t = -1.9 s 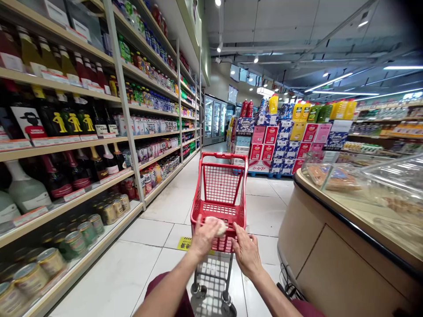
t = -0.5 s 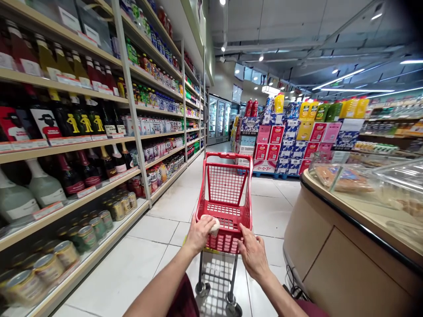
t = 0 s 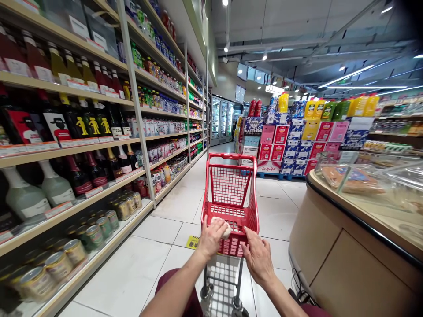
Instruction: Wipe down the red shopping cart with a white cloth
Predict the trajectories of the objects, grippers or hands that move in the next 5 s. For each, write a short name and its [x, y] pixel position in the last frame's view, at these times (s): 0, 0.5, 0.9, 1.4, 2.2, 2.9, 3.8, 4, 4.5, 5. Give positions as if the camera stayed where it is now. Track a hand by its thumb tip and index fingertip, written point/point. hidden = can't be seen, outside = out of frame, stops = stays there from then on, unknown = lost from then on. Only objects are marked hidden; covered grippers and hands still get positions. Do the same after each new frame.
red shopping cart: [229, 207] [229, 206] [229, 206] [228, 208] [236, 219] [229, 219] [222, 226] [224, 225] [227, 222] [229, 220]
white cloth: [223, 228] [221, 229] [214, 229] [217, 230] [249, 236] [242, 228] [190, 205] [217, 216] [211, 209] [207, 204]
left hand: [226, 234]/[232, 228] [222, 234]/[228, 228] [215, 233]/[222, 227] [213, 229]/[220, 227] [249, 242]/[256, 239] [241, 228]/[245, 225] [187, 211]/[196, 203] [209, 216]/[217, 212] [203, 207]/[210, 206] [204, 204]/[212, 202]
right hand: [244, 246]/[243, 229] [242, 246]/[242, 229] [246, 249]/[244, 231] [239, 250]/[238, 232] [282, 240]/[279, 228] [277, 251]/[272, 237] [253, 238]/[254, 224] [254, 237]/[256, 224] [260, 234]/[258, 224] [263, 231]/[261, 222]

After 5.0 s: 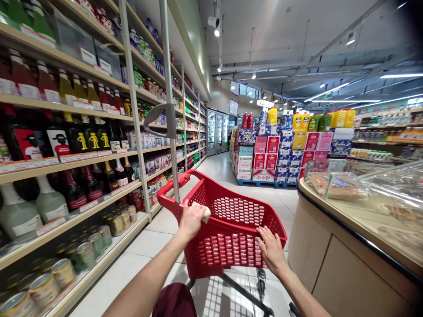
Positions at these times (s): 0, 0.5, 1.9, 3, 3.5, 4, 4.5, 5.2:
red shopping cart: [226, 229] [226, 227] [227, 226] [219, 225] [214, 222] [219, 216] [221, 212] [221, 211]
white cloth: [204, 213] [196, 206] [197, 206] [215, 215] [219, 217] [234, 215] [256, 219] [264, 216]
left hand: [201, 213]/[208, 212] [194, 210]/[202, 206] [198, 214]/[205, 209] [214, 219]/[219, 213] [201, 210]/[201, 210] [207, 206]/[208, 206] stops
right hand: [258, 239]/[256, 229] [258, 240]/[256, 229] [257, 240]/[255, 230] [222, 226]/[218, 211] [230, 227]/[224, 216] [241, 222]/[233, 213] [268, 227]/[259, 218] [279, 215]/[271, 212]

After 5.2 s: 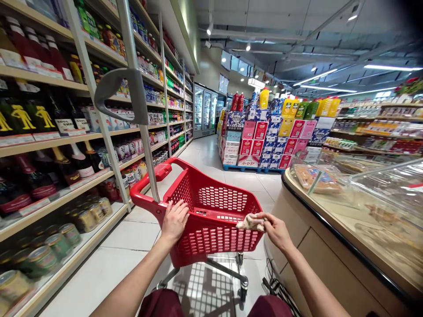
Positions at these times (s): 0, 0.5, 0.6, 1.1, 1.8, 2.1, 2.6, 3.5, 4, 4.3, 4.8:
white cloth: [252, 223] [244, 221] [246, 221] [233, 220] [255, 218] [260, 221] [253, 221] [260, 214] [254, 214] [254, 214] [260, 216]
left hand: [188, 212]/[191, 210] [190, 211]/[193, 209] [190, 210]/[193, 209] [190, 209]/[194, 207] [190, 208]/[194, 207] [191, 209]/[195, 207] [193, 208]/[197, 206] stops
right hand: [269, 222]/[260, 218] [246, 230]/[242, 215] [250, 229]/[245, 215] [240, 225]/[231, 216] [254, 225]/[253, 216] [260, 224]/[254, 215] [250, 222]/[246, 211] [256, 218]/[251, 211] [255, 220]/[249, 212] [253, 220]/[248, 212] [258, 221]/[253, 213]

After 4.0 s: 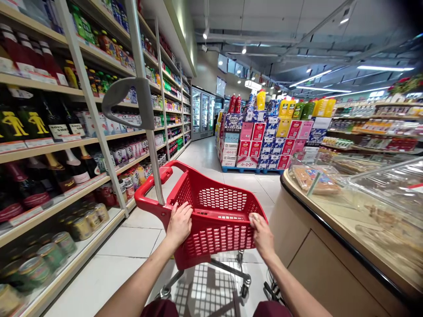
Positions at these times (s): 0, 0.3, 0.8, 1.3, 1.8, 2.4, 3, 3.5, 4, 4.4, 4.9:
red shopping cart: [208, 218] [209, 219] [208, 219] [208, 220] [204, 223] [204, 221] [201, 223] [204, 221] stops
white cloth: [252, 217] [252, 217] [259, 220] [251, 220] [229, 219] [150, 154] [153, 155] [145, 181] [165, 247] [171, 235] [188, 236]
left hand: [190, 217]/[196, 211] [188, 219]/[195, 211] [189, 220]/[195, 211] [189, 221]/[195, 212] [148, 217]/[152, 199] [145, 224]/[154, 202] [146, 221]/[155, 202] [146, 223]/[154, 203] [142, 227]/[153, 204] [141, 224]/[153, 203] [172, 230]/[180, 212]
right hand: [254, 224]/[248, 216] [252, 225]/[247, 216] [257, 225]/[252, 216] [254, 226]/[247, 217] [233, 226]/[227, 218] [155, 168]/[143, 158] [149, 177]/[141, 171] [150, 193]/[134, 189] [167, 254]/[161, 253] [168, 244]/[160, 240] [190, 243]/[181, 238]

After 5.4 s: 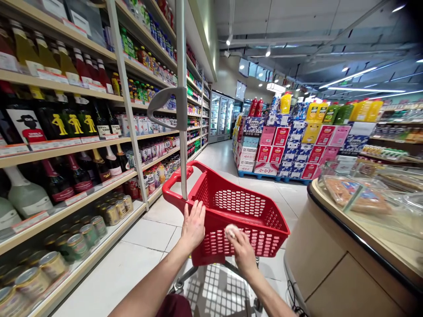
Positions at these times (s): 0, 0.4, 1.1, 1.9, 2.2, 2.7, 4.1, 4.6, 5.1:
white cloth: [231, 232] [244, 237] [258, 246] [275, 257] [256, 239] [244, 238] [251, 225] [250, 221] [262, 225]
left hand: [201, 224]/[207, 207] [213, 229]/[220, 213] [218, 229]/[225, 213] [215, 230]/[224, 214] [215, 231]/[224, 215] [215, 233]/[223, 216] [220, 235]/[224, 216] [219, 233]/[224, 215] [217, 232]/[224, 214]
right hand: [236, 241]/[225, 232] [249, 243]/[238, 234] [262, 249]/[252, 243] [279, 256]/[271, 254] [260, 245]/[250, 240] [248, 245]/[238, 239] [251, 229]/[248, 221] [255, 228]/[247, 219] [252, 227]/[243, 218]

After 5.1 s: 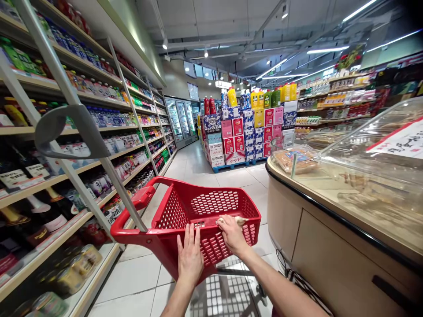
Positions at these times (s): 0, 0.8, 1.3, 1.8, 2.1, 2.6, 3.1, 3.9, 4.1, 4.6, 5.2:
white cloth: [237, 222] [250, 224] [230, 218] [242, 217] [223, 223] [224, 223] hidden hidden hidden [221, 223] [244, 217]
right hand: [229, 228]/[219, 222] [252, 226]/[244, 214] [242, 227]/[228, 217] [249, 225]/[237, 214] [234, 230]/[223, 218] [235, 231]/[224, 221] [252, 225]/[243, 213] [242, 228]/[232, 217] [240, 227]/[233, 215] [230, 231]/[222, 220] [242, 224]/[233, 212]

